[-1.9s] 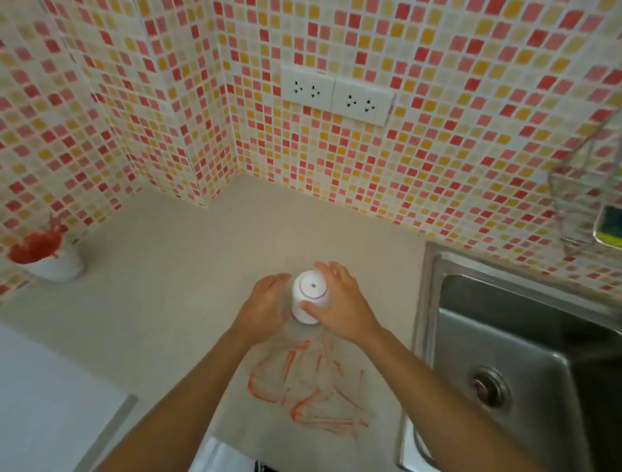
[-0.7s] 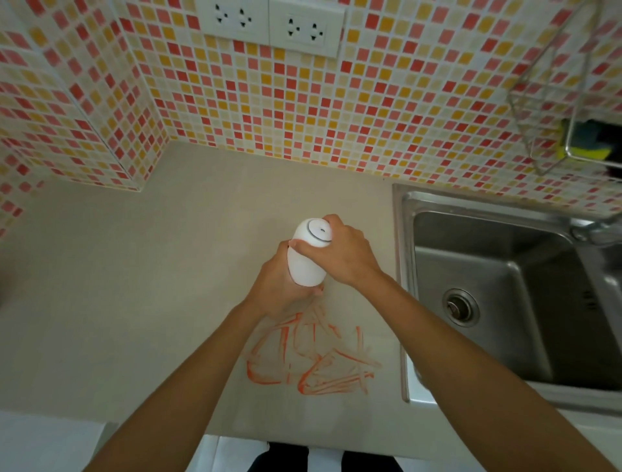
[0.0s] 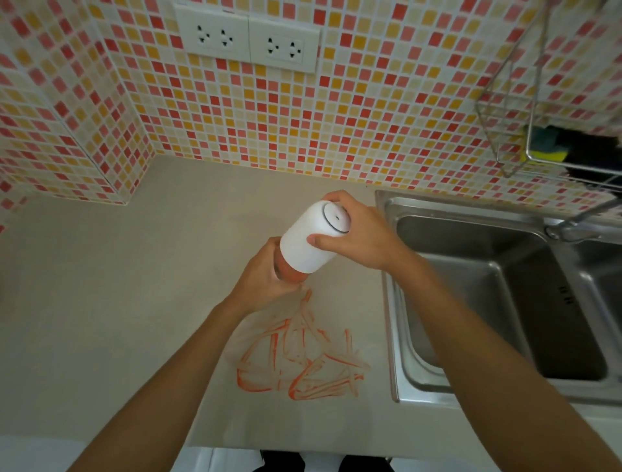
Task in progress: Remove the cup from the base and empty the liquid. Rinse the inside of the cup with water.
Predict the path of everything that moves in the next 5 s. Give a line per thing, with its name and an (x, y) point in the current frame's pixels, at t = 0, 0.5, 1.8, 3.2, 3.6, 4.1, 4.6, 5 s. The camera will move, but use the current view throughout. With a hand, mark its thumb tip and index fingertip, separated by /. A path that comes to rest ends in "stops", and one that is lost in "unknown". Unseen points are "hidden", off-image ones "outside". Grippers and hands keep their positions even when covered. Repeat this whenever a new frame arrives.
white cylindrical base: (314, 236) (350, 241) (340, 275) stops
clear plastic cup: (288, 267) (281, 263) (453, 331) (470, 317) (512, 292) (566, 248) (575, 238) (589, 235)
left hand: (306, 285)/(291, 243) (298, 291)/(272, 252) (478, 360)/(444, 318) (451, 340)/(469, 302) (520, 306)/(497, 268) (576, 266)/(550, 229) (584, 259)/(559, 220) (599, 256)/(575, 216)
right hand: (309, 237)/(323, 199) (346, 254)/(365, 239) (506, 369)/(507, 349) (532, 371)/(518, 367) (564, 343)/(555, 331) outside outside outside

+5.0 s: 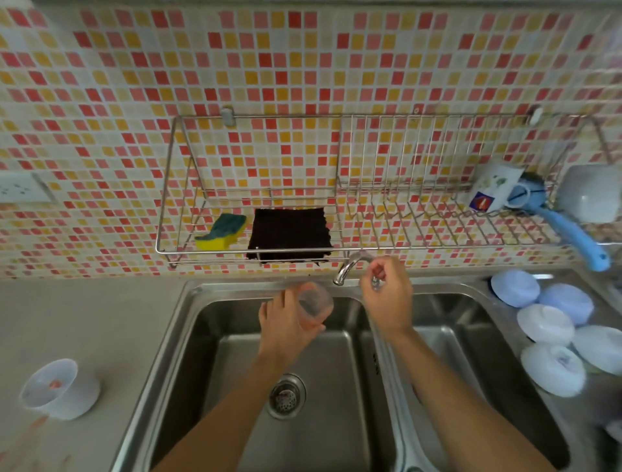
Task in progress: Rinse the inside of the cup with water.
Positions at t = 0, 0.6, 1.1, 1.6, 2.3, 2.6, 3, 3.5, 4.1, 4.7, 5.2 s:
clear plastic cup: (312, 304) (331, 300) (336, 304) (335, 299) (337, 300) (339, 301) (325, 320) (292, 384) (285, 391) (261, 406) (219, 385)
left hand: (325, 324)/(296, 286) (341, 320)/(320, 280) (352, 325)/(333, 288) (352, 322)/(333, 286) (353, 325)/(335, 287) (355, 323)/(336, 286) (339, 345)/(323, 312) (305, 406)/(288, 366) (287, 413)/(273, 375) (264, 430)/(251, 387) (229, 401)/(207, 360)
right hand: (366, 271)/(367, 269) (364, 314)/(361, 301) (363, 319)/(352, 306) (360, 315)/(349, 303) (381, 294)/(383, 296) (381, 294)/(383, 296) (382, 325)/(387, 317) (373, 386)/(377, 357) (372, 390)/(375, 357) (373, 384)/(376, 352) (271, 349)/(279, 321)

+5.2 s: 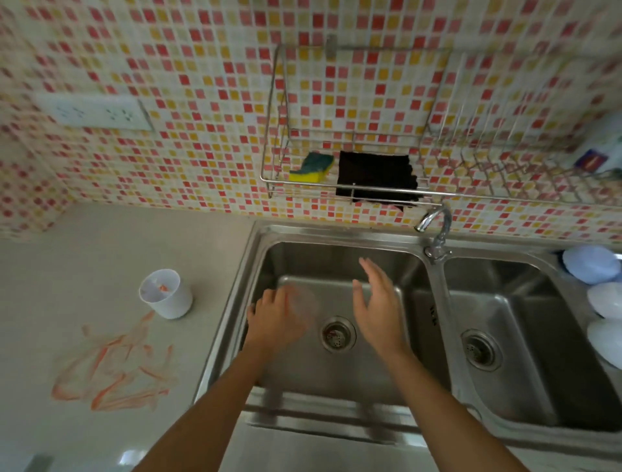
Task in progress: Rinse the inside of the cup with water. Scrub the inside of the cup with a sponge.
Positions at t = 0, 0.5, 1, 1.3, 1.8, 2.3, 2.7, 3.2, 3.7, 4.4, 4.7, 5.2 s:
clear plastic cup: (299, 308) (276, 263) (272, 262) (282, 258) (332, 269) (352, 272) (356, 275) (355, 277) (348, 270) (348, 277) stops
yellow and green sponge: (312, 167) (312, 167) (313, 167) (315, 173) (361, 279) (372, 282) (369, 278) (359, 286) (356, 284) (349, 290) (355, 280) (354, 287)
left hand: (309, 322)/(288, 287) (285, 284)/(267, 246) (285, 285)/(264, 244) (294, 281)/(276, 241) (341, 294)/(327, 253) (356, 291)/(349, 263) (362, 292)/(361, 260) (350, 292)/(355, 259) (358, 297)/(345, 254) (345, 299)/(350, 258) (348, 292)/(360, 261) (347, 299)/(361, 266)
right hand: (356, 281)/(363, 258) (305, 159)/(307, 151) (302, 169)/(328, 149) (314, 164)/(310, 151) (365, 264)/(359, 258) (368, 289)/(363, 279) (382, 289)/(366, 281) (367, 292)/(356, 287) (358, 289)/(351, 278) (360, 292)/(345, 287) (369, 299)/(354, 289) (372, 293)/(359, 290)

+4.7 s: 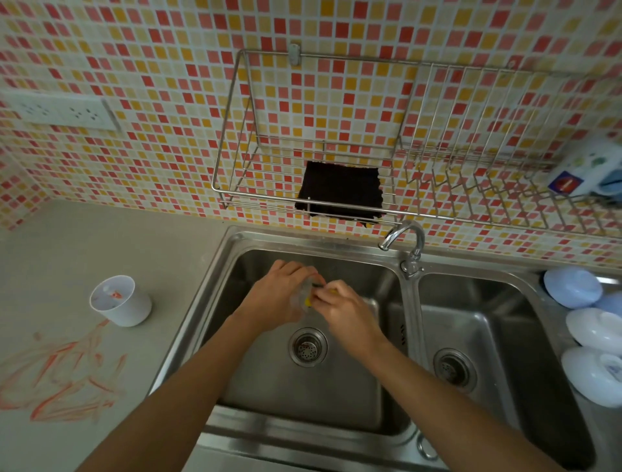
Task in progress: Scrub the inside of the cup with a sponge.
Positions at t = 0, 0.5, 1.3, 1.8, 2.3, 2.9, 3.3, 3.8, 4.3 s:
clear plastic cup: (305, 293) (301, 293) (301, 293) (298, 293) (294, 294) (291, 282) (298, 292) (294, 288) (298, 273)
yellow and green sponge: (313, 297) (309, 305) (308, 305) (305, 316) (301, 307) (299, 307) (303, 296) (306, 293) (310, 282)
left hand: (303, 309)/(319, 277) (301, 317)/(319, 282) (305, 320)/(314, 275) (299, 324)/(309, 281) (293, 320)/(311, 286) (292, 311)/(295, 264) (299, 320)/(310, 277) (297, 314)/(310, 271) (305, 303)/(296, 257)
right hand: (326, 317)/(310, 306) (327, 312)/(315, 308) (320, 317)/(307, 306) (305, 312)/(296, 306) (312, 322)/(302, 316) (302, 304)/(286, 297) (319, 309)/(303, 301) (328, 311)/(308, 300) (321, 297)/(305, 294)

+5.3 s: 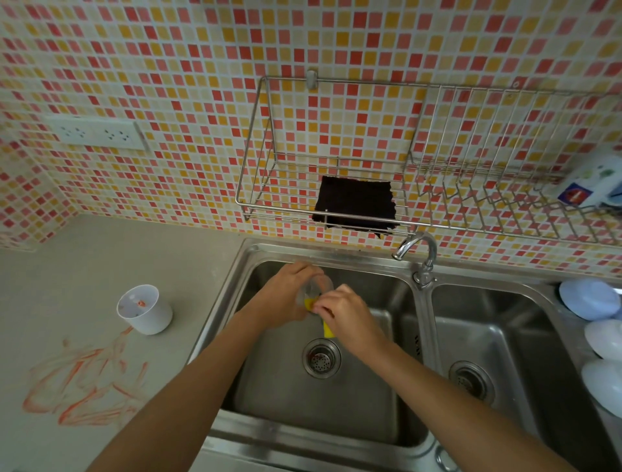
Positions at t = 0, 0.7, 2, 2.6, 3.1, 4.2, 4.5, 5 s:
clear plastic cup: (316, 291) (316, 292) (317, 285) (315, 295) (313, 297) (296, 285) (286, 285) (279, 275)
yellow and green sponge: (319, 313) (320, 297) (320, 294) (327, 292) (327, 298) (300, 296) (302, 304) (293, 185)
left hand: (311, 313)/(323, 274) (313, 309)/(327, 277) (320, 308)/(325, 263) (318, 317)/(326, 271) (325, 330)/(320, 275) (292, 316)/(305, 266) (282, 311)/(292, 262) (282, 300)/(287, 252)
right hand: (314, 313)/(315, 315) (329, 309)/(322, 307) (328, 306)/(314, 297) (347, 318)/(324, 304) (343, 319)/(324, 314) (308, 314)/(294, 302) (301, 308)/(299, 305) (294, 182)/(294, 178)

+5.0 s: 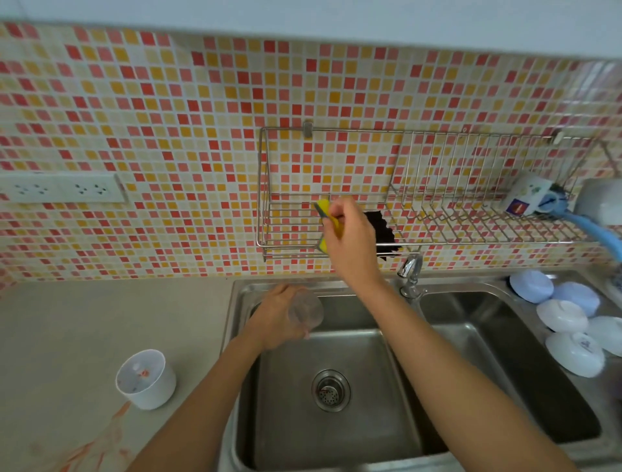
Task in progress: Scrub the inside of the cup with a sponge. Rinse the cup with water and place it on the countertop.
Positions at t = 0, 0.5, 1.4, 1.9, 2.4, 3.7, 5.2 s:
clear plastic cup: (305, 310) (302, 308) (396, 298) (394, 299) (391, 298) (390, 306) (347, 395)
yellow and green sponge: (328, 224) (295, 231) (303, 235) stops
chrome faucet handle: (411, 291) (411, 291) (414, 289) (414, 293) (415, 291) (421, 286) (424, 293)
left hand: (314, 335)/(307, 287) (314, 332)/(302, 283) (411, 316)/(387, 284) (409, 314)/(385, 283) (407, 314)/(388, 287) (410, 324)/(381, 297) (370, 418)/(343, 381)
right hand: (326, 220)/(327, 217) (296, 227)/(287, 228) (418, 308)/(406, 288) (417, 311)/(399, 293) (418, 309)/(399, 294) (422, 290)/(423, 288) (391, 435)/(384, 428)

